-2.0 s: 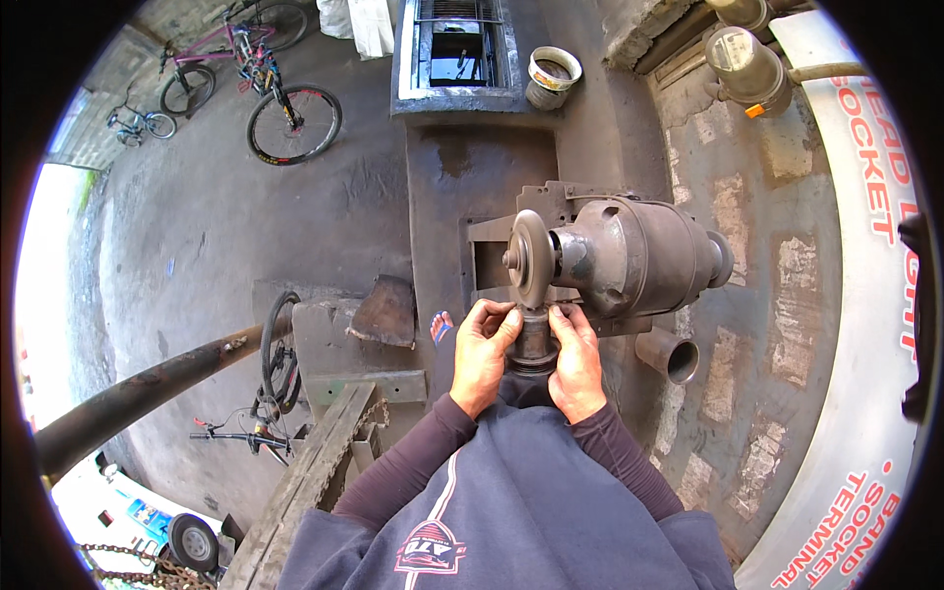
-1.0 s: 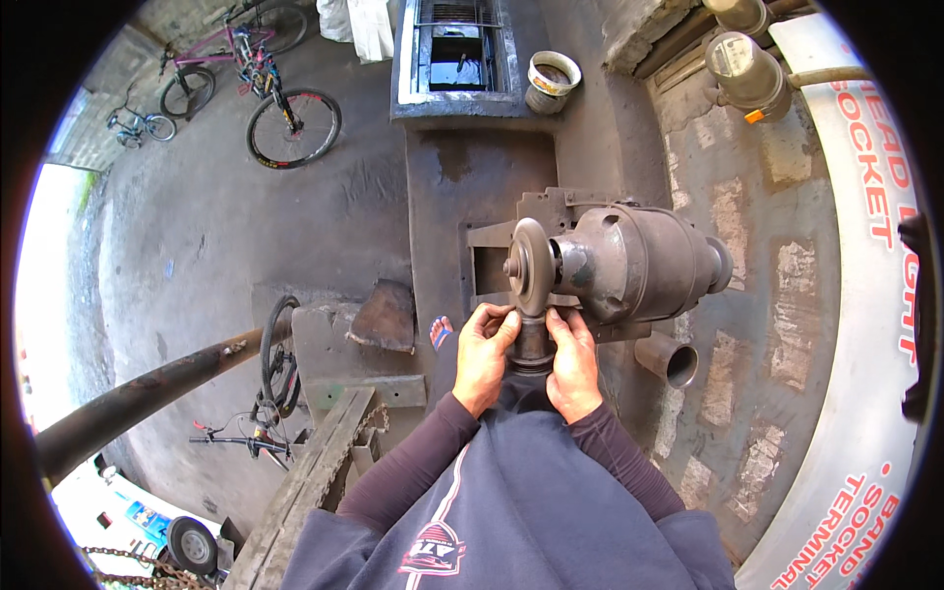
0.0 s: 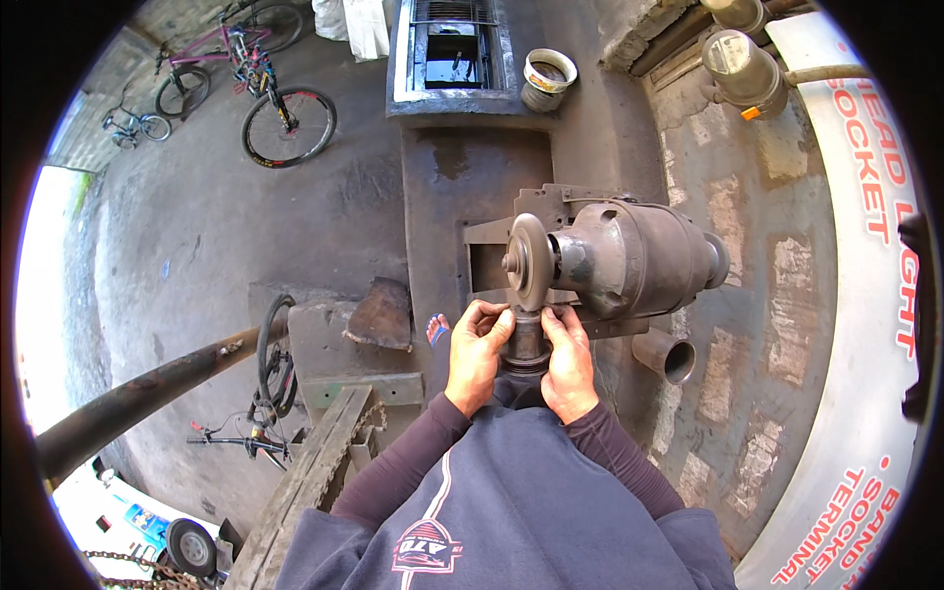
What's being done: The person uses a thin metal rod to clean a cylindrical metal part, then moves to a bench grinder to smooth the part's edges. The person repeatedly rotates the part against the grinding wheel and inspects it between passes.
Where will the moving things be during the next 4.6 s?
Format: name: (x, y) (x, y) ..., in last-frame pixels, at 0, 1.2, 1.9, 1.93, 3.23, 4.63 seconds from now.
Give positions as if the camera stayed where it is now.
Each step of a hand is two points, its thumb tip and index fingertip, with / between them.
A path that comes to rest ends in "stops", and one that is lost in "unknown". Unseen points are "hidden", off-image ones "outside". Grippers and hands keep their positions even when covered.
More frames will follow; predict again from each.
cylindrical metal part: (525, 342) (531, 344) (529, 343) (528, 344) (525, 331) (550, 392)
left hand: (510, 311)/(511, 309) (515, 314)/(516, 311) (515, 315)/(513, 314) (514, 315)/(513, 314) (511, 308)/(511, 308) (559, 432)/(542, 357)
right hand: (549, 307)/(538, 300) (554, 314)/(545, 312) (552, 314)/(542, 308) (551, 312)/(541, 305) (549, 305)/(540, 301) (588, 397)/(574, 365)

